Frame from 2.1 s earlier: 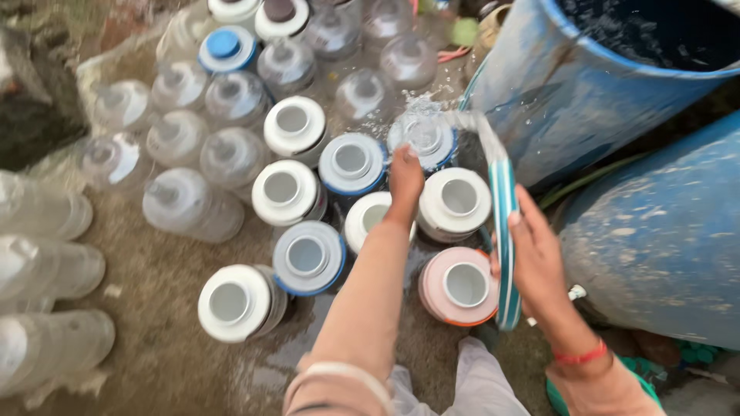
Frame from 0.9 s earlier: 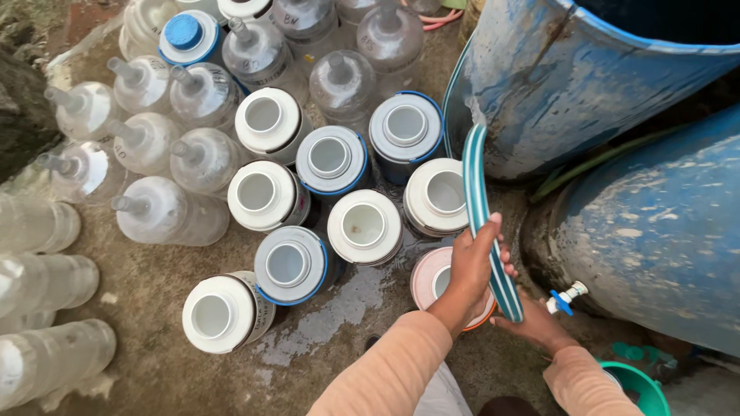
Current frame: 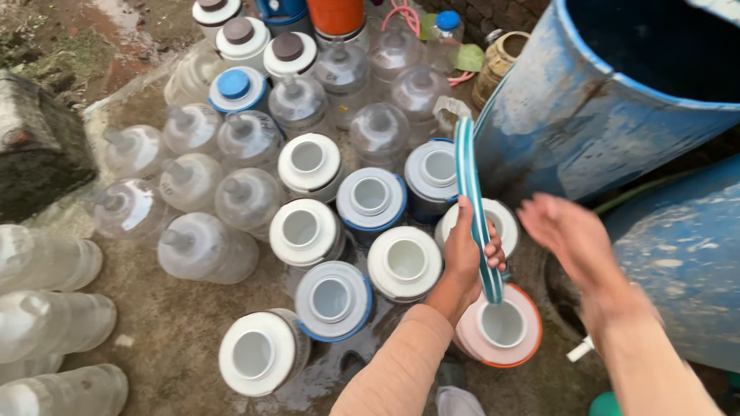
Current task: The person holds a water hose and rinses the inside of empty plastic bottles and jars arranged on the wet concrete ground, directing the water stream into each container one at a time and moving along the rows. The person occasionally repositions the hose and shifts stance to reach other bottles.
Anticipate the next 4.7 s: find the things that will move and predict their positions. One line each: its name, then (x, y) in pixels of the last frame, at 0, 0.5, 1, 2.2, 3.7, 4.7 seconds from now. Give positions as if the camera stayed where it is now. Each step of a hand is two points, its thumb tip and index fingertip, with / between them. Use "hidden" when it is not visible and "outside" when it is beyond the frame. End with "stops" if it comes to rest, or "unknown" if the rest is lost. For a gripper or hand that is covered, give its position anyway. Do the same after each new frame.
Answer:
teal and white striped water hose: (478, 225) (409, 228) (454, 178) (464, 189) (507, 147) (516, 134)
left hand: (458, 196)/(490, 231) (403, 224)/(425, 261) (446, 195)/(452, 209) (478, 222)/(465, 235) (390, 230)/(389, 227) (402, 216)/(400, 214)
right hand: (542, 195)/(526, 189) (424, 126)/(408, 135) (447, 137)/(461, 119) (442, 144)/(440, 141) (488, 82)/(480, 93) (512, 56)/(500, 58)

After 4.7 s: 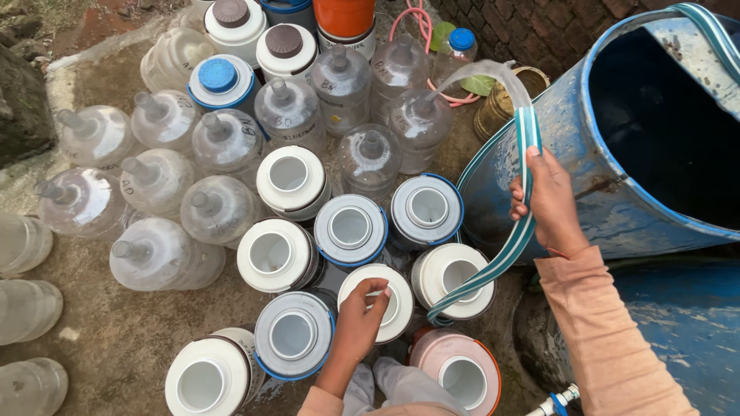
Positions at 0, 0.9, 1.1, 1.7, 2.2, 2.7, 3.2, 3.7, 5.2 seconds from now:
teal and white striped water hose: (521, 231) (522, 228) (521, 230) (519, 231) (518, 230) (516, 228) (500, 236) (500, 224) (507, 219)
left hand: (387, 291)/(385, 282) (382, 297)/(381, 291) (382, 298)/(380, 291) (382, 298)/(380, 292) (383, 299)/(382, 293) (379, 301)/(378, 293) (418, 287)/(415, 274) (498, 255)/(489, 244) (457, 265)/(452, 250)
right hand: (533, 151)/(517, 143) (533, 147)/(517, 145) (532, 151)/(515, 145) (530, 152)/(515, 146) (530, 150)/(514, 152) (527, 152)/(511, 150) (511, 159)/(500, 156) (511, 162)/(500, 150) (501, 186)/(521, 159)

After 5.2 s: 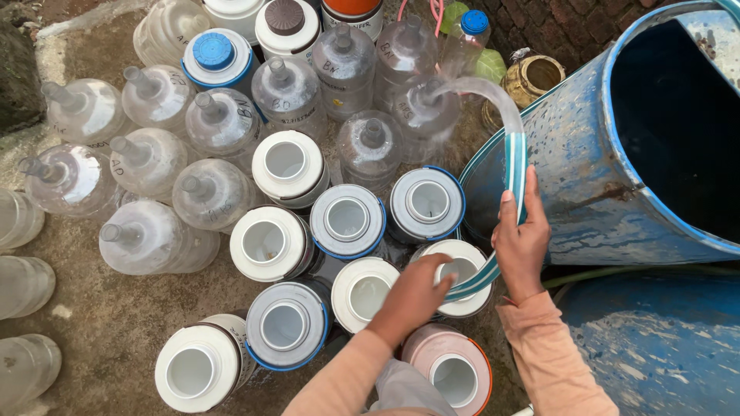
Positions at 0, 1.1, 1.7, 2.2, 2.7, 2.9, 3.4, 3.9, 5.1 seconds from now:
teal and white striped water hose: (509, 231) (514, 238) (479, 258) (385, 285) (434, 276) (427, 289) (384, 308) (364, 309) (419, 340)
left hand: (453, 275)/(449, 258) (380, 291)/(377, 281) (372, 301)/(369, 289) (354, 317)/(350, 307) (331, 328)/(329, 317) (320, 328)/(320, 316) (279, 339)/(282, 328) (279, 344)/(284, 332) (418, 393)/(402, 398)
right hand: (505, 195)/(529, 167) (522, 170)/(543, 140) (467, 229)/(483, 199) (373, 281)/(377, 248) (420, 261)/(436, 231) (414, 267)/(429, 236) (368, 291)/(381, 256) (348, 297)/(365, 259) (405, 294)/(422, 264)

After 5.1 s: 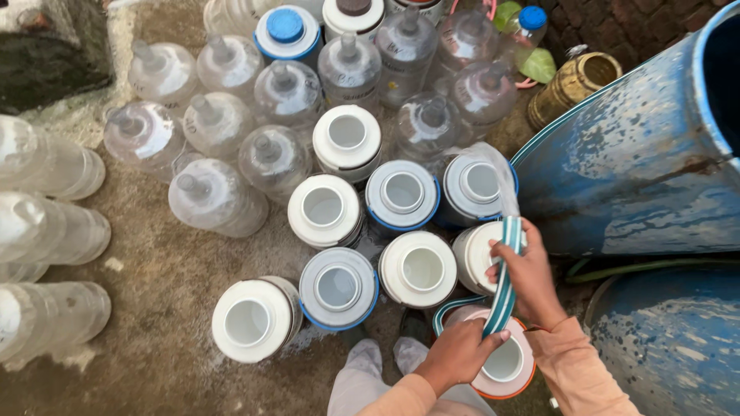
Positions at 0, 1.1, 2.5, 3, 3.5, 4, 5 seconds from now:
teal and white striped water hose: (505, 289) (473, 296) (519, 231) (530, 232) stops
left hand: (506, 335)/(482, 344) (480, 326)/(470, 324) (418, 292)/(413, 288) stops
right hand: (494, 246)/(508, 221) (457, 236)/(462, 229) (523, 170)/(511, 157) (538, 169)/(524, 155) stops

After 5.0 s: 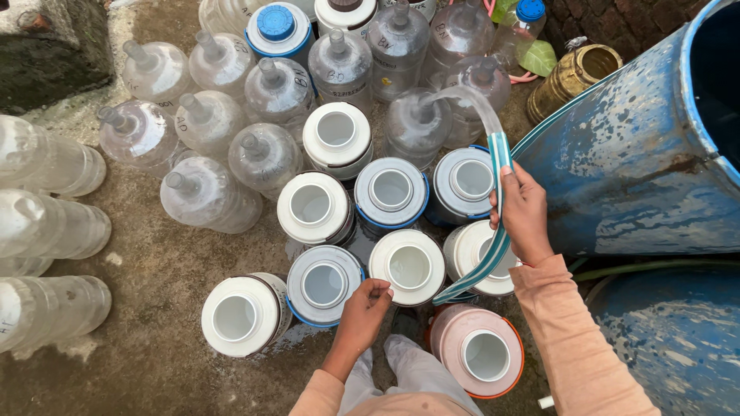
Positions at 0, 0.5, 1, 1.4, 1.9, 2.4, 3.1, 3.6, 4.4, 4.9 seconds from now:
teal and white striped water hose: (501, 237) (498, 235) (496, 244) (499, 247) (503, 240) (511, 233) (511, 230) (503, 236) (338, 274) (373, 272)
left hand: (390, 291)/(387, 287) (388, 288)/(385, 285) (381, 286)/(379, 282) (384, 288)/(382, 282) (386, 292)/(383, 287) (393, 291)/(389, 287) (398, 288)/(394, 285) (402, 290)/(398, 287) (380, 304)/(379, 297) (398, 311)/(397, 321)
right hand: (505, 169)/(494, 157) (502, 168)/(491, 154) (501, 173)/(490, 163) (507, 172)/(497, 158) (511, 168)/(496, 159) (517, 164)/(502, 156) (514, 164)/(498, 154) (503, 172)/(488, 165) (307, 232)/(309, 218) (343, 211)/(358, 191)

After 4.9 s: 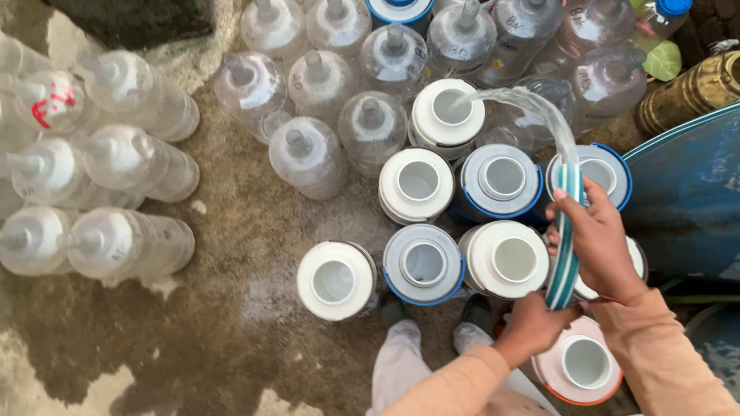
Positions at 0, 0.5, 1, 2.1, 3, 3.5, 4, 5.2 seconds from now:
teal and white striped water hose: (565, 260) (635, 246) outside (619, 245) (654, 267) (676, 245) (669, 252) (673, 257)
left hand: (588, 305)/(573, 315) (647, 303)/(625, 304) (735, 249)/(689, 253) (525, 259)/(521, 251) (599, 242)/(588, 231) (586, 212)/(579, 205) (622, 205)/(614, 198) (658, 218)/(646, 211)
right hand: (557, 193)/(560, 174) (670, 133)/(656, 129) outside (683, 161)/(677, 169) outside/(733, 164) outside outside outside

